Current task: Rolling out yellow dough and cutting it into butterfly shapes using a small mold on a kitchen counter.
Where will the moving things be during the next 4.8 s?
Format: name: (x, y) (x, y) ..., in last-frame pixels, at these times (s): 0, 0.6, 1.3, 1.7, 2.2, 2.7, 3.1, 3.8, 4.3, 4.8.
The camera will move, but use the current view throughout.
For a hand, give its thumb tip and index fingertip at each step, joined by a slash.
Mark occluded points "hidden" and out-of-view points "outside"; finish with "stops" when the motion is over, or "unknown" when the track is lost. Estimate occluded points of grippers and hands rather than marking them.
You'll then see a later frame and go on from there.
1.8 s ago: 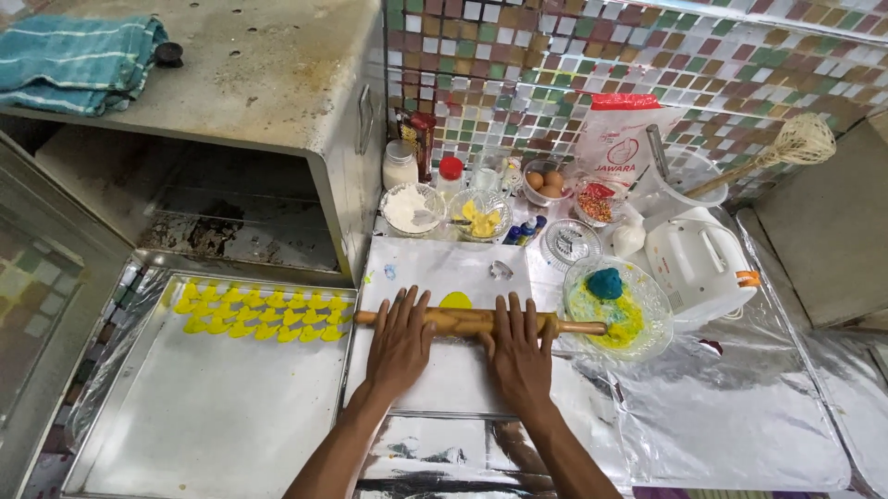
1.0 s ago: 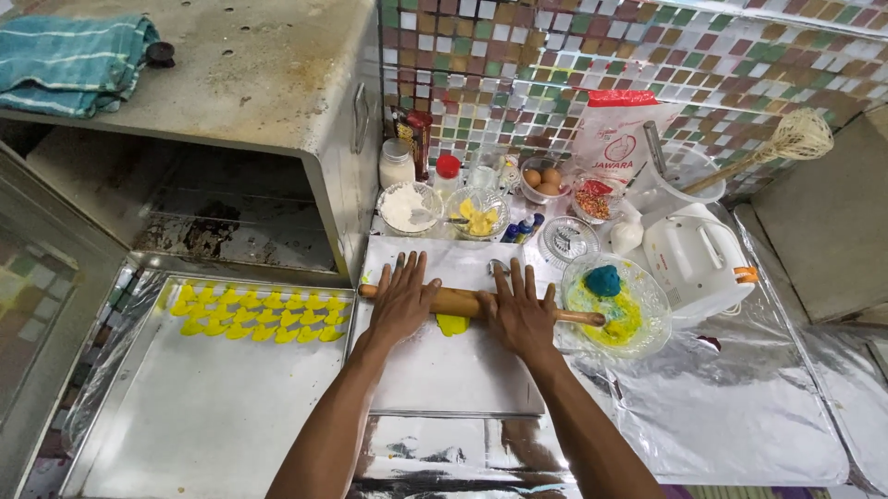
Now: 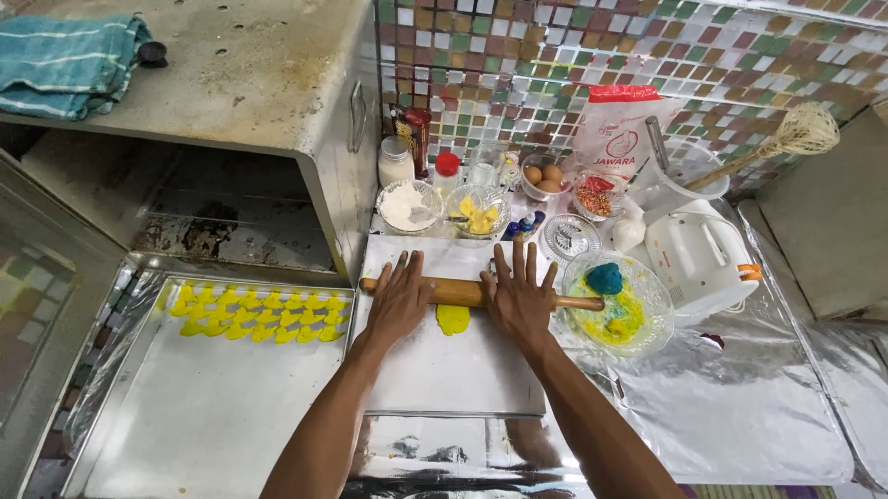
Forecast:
wooden rolling pin: (475, 294) (474, 328) (475, 307) (475, 290) (476, 303) (476, 330) (476, 326) (477, 302) (476, 288) (476, 303)
left hand: (431, 284)/(417, 253) (429, 349)/(421, 307) (433, 294)/(419, 264) (434, 268)/(417, 242) (431, 298)/(418, 264) (428, 347)/(420, 306) (427, 337)/(417, 298) (433, 285)/(420, 257) (435, 266)/(416, 241) (433, 305)/(420, 273)
right hand: (484, 278)/(499, 247) (485, 356)/(498, 317) (486, 310)/(499, 281) (489, 276)/(502, 249) (486, 301)/(502, 269) (487, 364)/(505, 322) (487, 357)/(504, 317) (490, 302)/(507, 275) (493, 270)/(506, 248) (493, 304)/(509, 273)

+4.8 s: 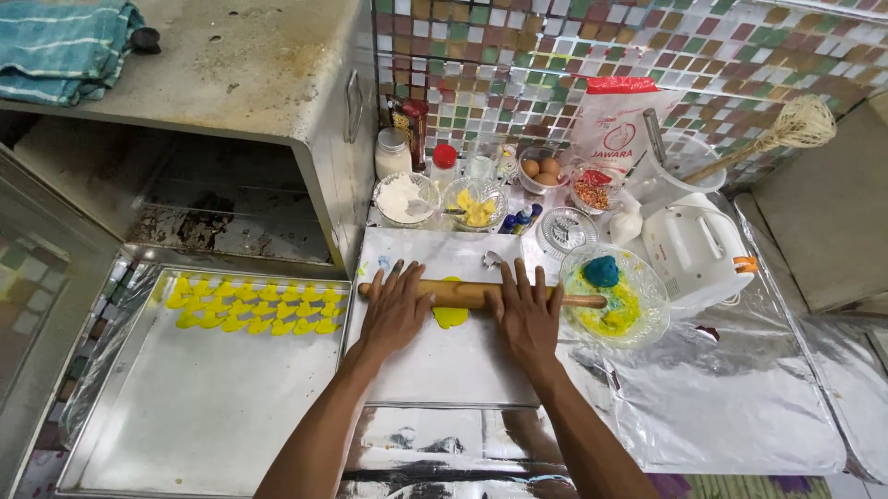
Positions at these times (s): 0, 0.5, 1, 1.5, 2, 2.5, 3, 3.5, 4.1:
wooden rolling pin: (475, 295) (476, 325) (476, 298) (477, 274) (476, 285) (475, 312) (475, 321) (477, 299) (479, 277)
left hand: (431, 297)/(419, 266) (430, 352)/(421, 307) (431, 292)/(416, 256) (433, 259)/(417, 232) (431, 282)/(413, 251) (424, 328)/(407, 289) (422, 344)/(406, 302) (422, 299)/(410, 265) (431, 264)/(413, 239)
right hand: (491, 296)/(507, 265) (496, 366)/(511, 326) (494, 306)/(511, 275) (497, 255)/(511, 233) (496, 275)/(513, 247) (497, 335)/(515, 298) (497, 357)/(516, 318) (497, 306)/(515, 274) (500, 266)/(516, 237)

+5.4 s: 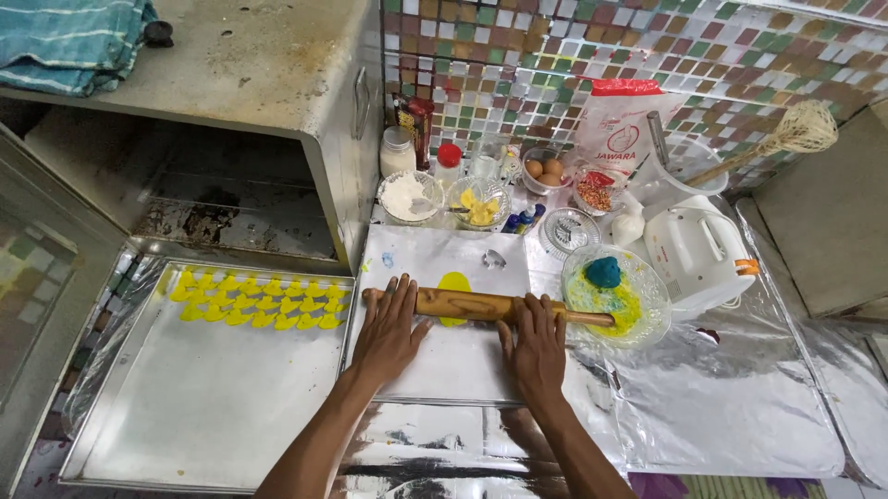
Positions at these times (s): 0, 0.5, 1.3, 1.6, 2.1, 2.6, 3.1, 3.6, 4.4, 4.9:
wooden rolling pin: (480, 308) (481, 280) (479, 285) (478, 305) (479, 315) (481, 292) (484, 275) (482, 292) (481, 313) (484, 295)
left hand: (428, 323)/(410, 283) (435, 270)/(416, 241) (433, 288)/(415, 258) (420, 329)/(410, 288) (417, 346)/(410, 303) (415, 295)/(414, 260) (429, 260)/(419, 236) (429, 300)/(414, 267) (426, 348)/(412, 308) (422, 296)/(412, 264)
right hand: (502, 325)/(519, 300) (504, 271)/(520, 247) (501, 281)/(515, 250) (502, 324)/(516, 291) (503, 346)/(519, 310) (503, 299)/(517, 272) (505, 263)/(519, 242) (503, 302)/(519, 273) (506, 344)/(523, 312) (506, 304)/(518, 278)

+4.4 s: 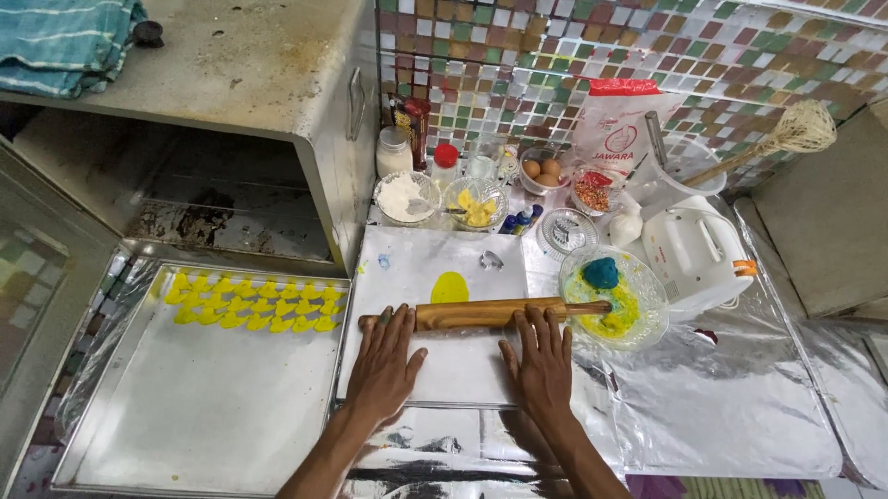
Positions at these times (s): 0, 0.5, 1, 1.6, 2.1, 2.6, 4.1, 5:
wooden rolling pin: (477, 315) (480, 296) (481, 280) (479, 279) (478, 302) (478, 319) (477, 286) (477, 317)
left hand: (423, 351)/(408, 310) (418, 298)/(407, 266) (428, 263)/(412, 237) (430, 273)/(412, 245) (424, 311)/(407, 279) (420, 343)/(406, 308) (424, 276)/(409, 255) (417, 333)/(402, 297)
right hand: (503, 345)/(520, 312) (502, 305)/(515, 279) (504, 270)/(519, 249) (504, 268)/(522, 243) (503, 319)/(521, 288) (505, 347)/(523, 317) (498, 257)/(517, 240) (496, 322)/(515, 293)

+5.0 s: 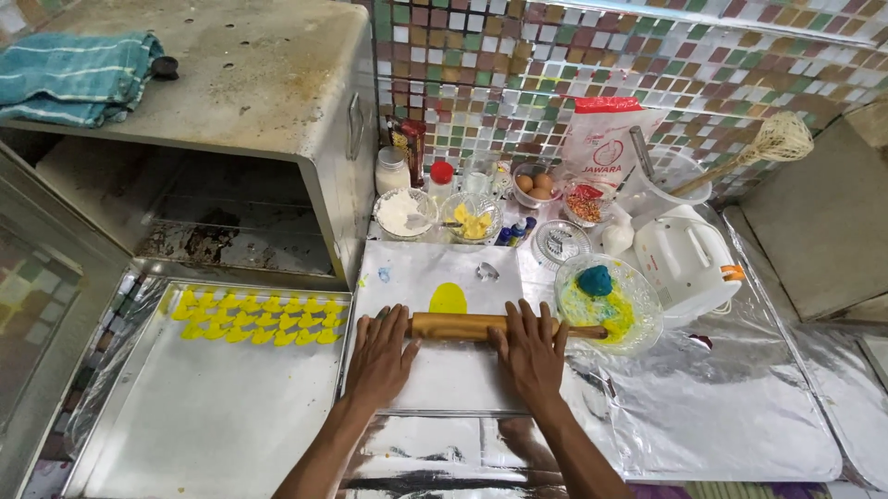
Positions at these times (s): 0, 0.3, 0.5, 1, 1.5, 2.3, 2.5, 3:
wooden rolling pin: (475, 327) (475, 315) (475, 310) (475, 296) (476, 287) (477, 304) (474, 317) (474, 329)
left hand: (417, 344)/(402, 308) (419, 319)/(403, 286) (419, 308)/(404, 277) (424, 283)/(407, 259) (426, 269)/(409, 250) (426, 308)/(406, 280) (425, 332)/(404, 299) (423, 352)/(404, 313)
right hand: (493, 332)/(512, 304) (493, 310)/(510, 285) (493, 297)/(509, 273) (492, 268)/(513, 243) (498, 248)/(523, 231) (496, 287)/(517, 264) (497, 316)/(518, 287) (494, 342)/(518, 310)

